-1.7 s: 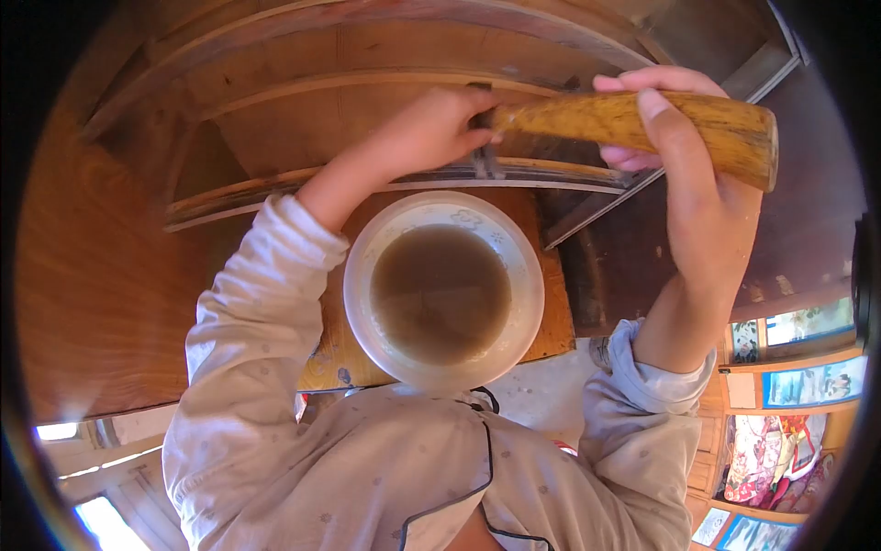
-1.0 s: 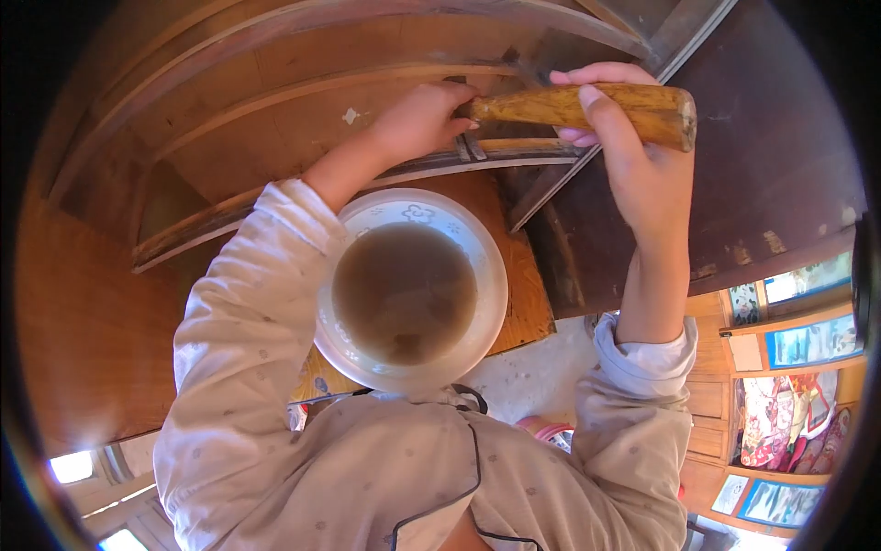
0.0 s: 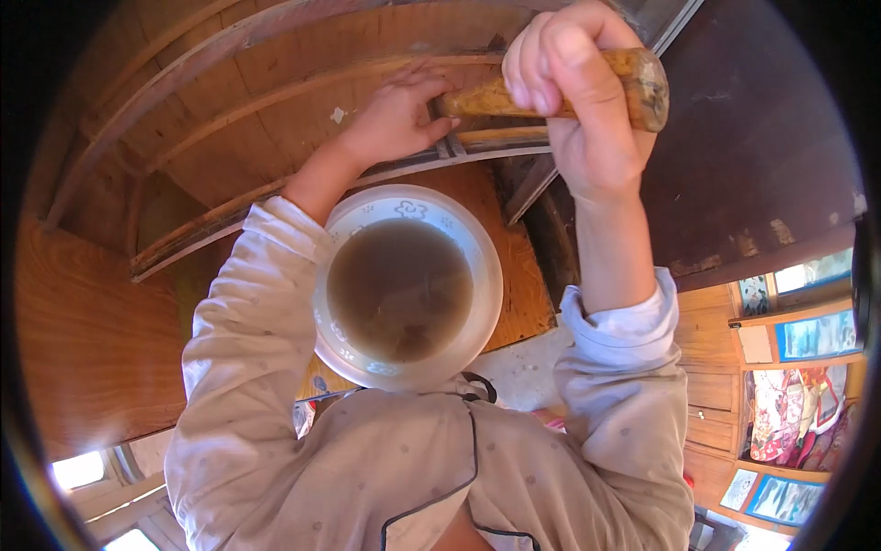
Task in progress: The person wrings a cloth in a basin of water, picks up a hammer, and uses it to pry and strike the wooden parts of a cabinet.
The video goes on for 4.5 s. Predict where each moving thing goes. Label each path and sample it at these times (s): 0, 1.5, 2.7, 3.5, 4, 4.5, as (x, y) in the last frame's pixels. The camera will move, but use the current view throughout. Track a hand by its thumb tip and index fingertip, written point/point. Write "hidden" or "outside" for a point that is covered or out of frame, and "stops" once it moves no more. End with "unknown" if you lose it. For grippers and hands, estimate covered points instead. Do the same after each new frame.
claw hammer with wooden handle: (520, 96) (515, 86) (511, 112) (512, 105) (520, 155) (539, 81)
left hand: (453, 124)/(453, 87) (435, 168)/(417, 141) (435, 167)/(404, 78) (431, 161)/(415, 67) (433, 159)/(428, 61) (429, 162)/(416, 63)
right hand: (548, 34)/(545, 66) (570, 32)/(574, 72) (567, 63)/(586, 113) (689, 127)/(645, 144) (704, 265)/(644, 277) (707, 50)/(655, 71)

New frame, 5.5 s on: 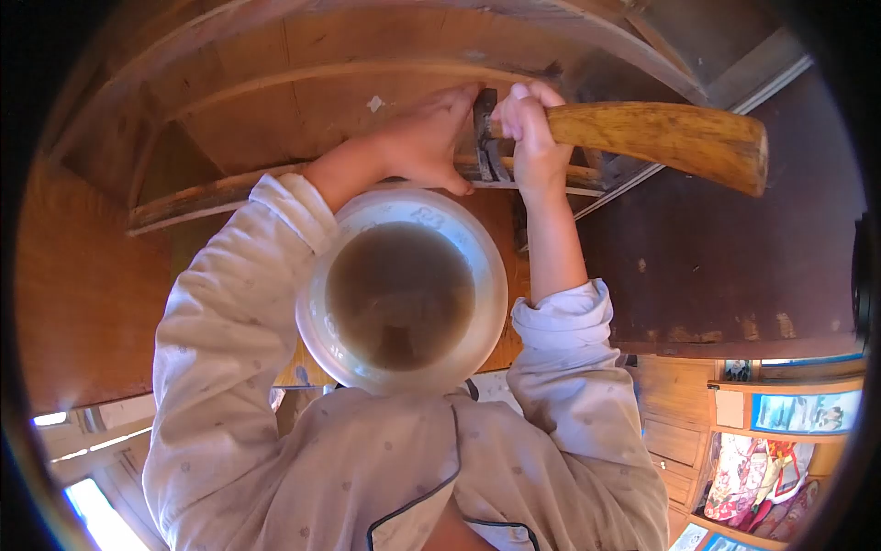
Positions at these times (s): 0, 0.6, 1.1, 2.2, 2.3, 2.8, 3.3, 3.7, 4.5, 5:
claw hammer with wooden handle: (595, 127) (586, 169) (580, 195) (632, 227) (672, 244) (596, 131) (587, 116) (591, 133) (581, 120) (585, 161)
left hand: (469, 184)/(476, 84) (464, 187)/(480, 83) (461, 191)/(479, 86) (470, 190)/(508, 106) (473, 190)/(492, 115) (472, 200)/(442, 171) (474, 194)/(457, 107) (475, 188)/(456, 90) (478, 193)/(460, 107) (477, 195)/(461, 105)
right hand: (513, 88)/(510, 114) (532, 112)/(535, 147) (529, 131)/(533, 164) (650, 199)/(625, 216) (696, 217)/(668, 235) (541, 91)/(539, 124) (534, 79)/(536, 113) (540, 90)/(537, 122) (532, 83)/(528, 114) (538, 113)/(542, 145)

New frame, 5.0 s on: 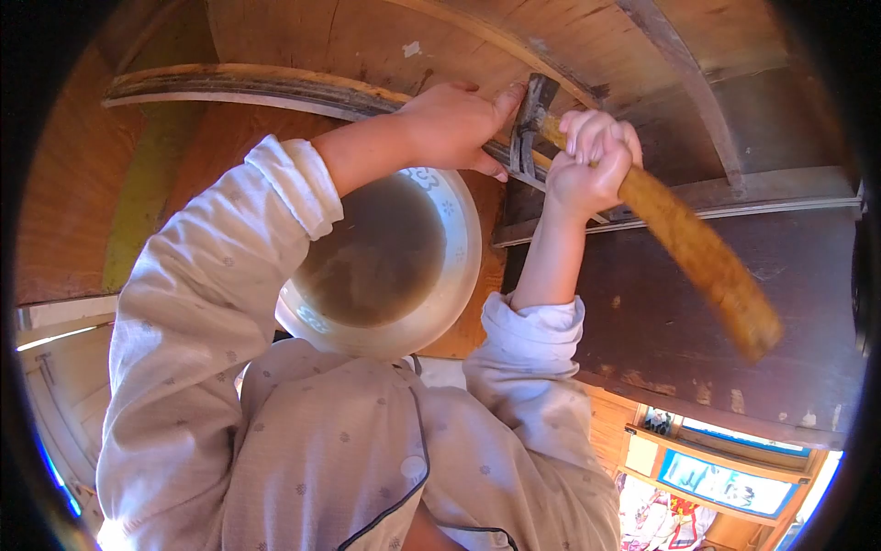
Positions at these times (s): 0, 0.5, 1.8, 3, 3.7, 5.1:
claw hammer with wooden handle: (633, 186) (626, 217) (688, 345) (687, 242) (689, 268) (663, 367)
left hand: (500, 175)/(520, 83) (499, 163)/(552, 64) (505, 188)/(513, 142) (626, 161)/(632, 143) (634, 177)/(640, 152) (592, 227)/(625, 216)
right hand: (609, 124)/(599, 154) (608, 149)/(594, 174) (725, 336)/(700, 348) (721, 231)/(709, 238) (746, 317)/(730, 317) (684, 378)/(670, 382)

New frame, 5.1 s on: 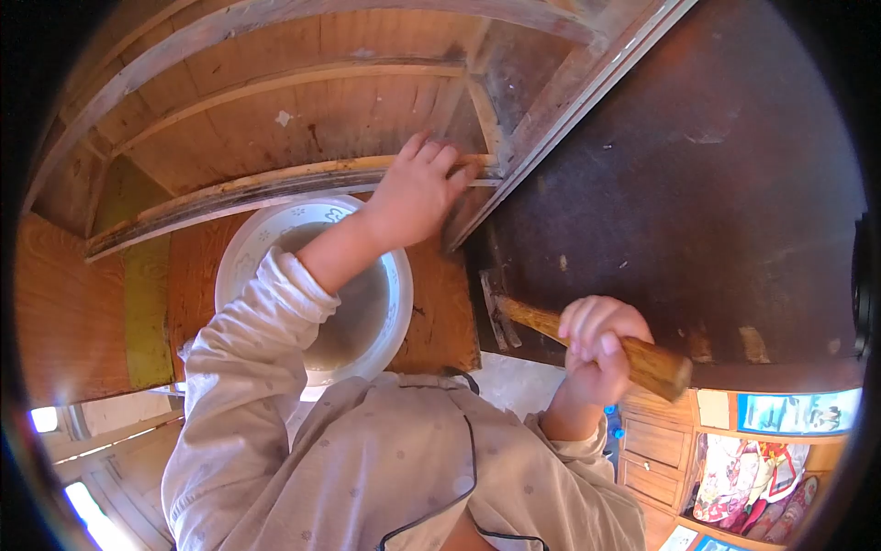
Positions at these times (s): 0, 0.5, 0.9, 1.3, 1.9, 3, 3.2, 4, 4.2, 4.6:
claw hammer with wooden handle: (567, 331) (544, 355) (496, 373) (527, 264) (531, 237) (521, 239) (505, 240) (398, 216) (396, 233) (427, 231)
left hand: (456, 195)/(484, 164) (487, 325)/(504, 307) (415, 300)/(431, 249) (311, 200)/(292, 172) stops
right hand: (604, 338)/(598, 347) (545, 385)/(545, 349) (511, 408)/(494, 389) (516, 310)/(538, 279) (515, 275)/(537, 237) (522, 270)/(534, 240) (495, 278)/(509, 246) (396, 272)/(410, 233) (398, 278)/(409, 240) (422, 276)/(437, 244)

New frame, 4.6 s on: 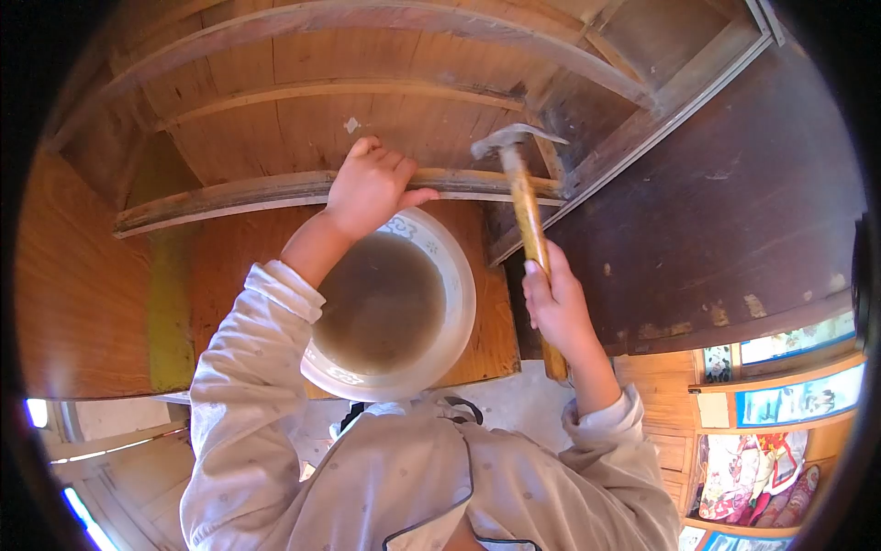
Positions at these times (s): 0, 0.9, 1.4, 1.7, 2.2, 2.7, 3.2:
claw hammer with wooden handle: (531, 234) (542, 314) (530, 320) (519, 319) (429, 347) (395, 340) (258, 342)
left hand: (427, 194)/(410, 171) (443, 193)/(453, 176) (422, 204)/(426, 166) (280, 248)/(271, 223) (160, 217)/(173, 216) (202, 262)/(204, 251) (188, 340)/(210, 349)
right hand: (529, 269)/(535, 245) (543, 348)/(541, 329) (531, 354)/(531, 331) (517, 364)/(517, 335) (437, 389)/(437, 362) (414, 393)/(407, 355) (328, 384)/(299, 335)

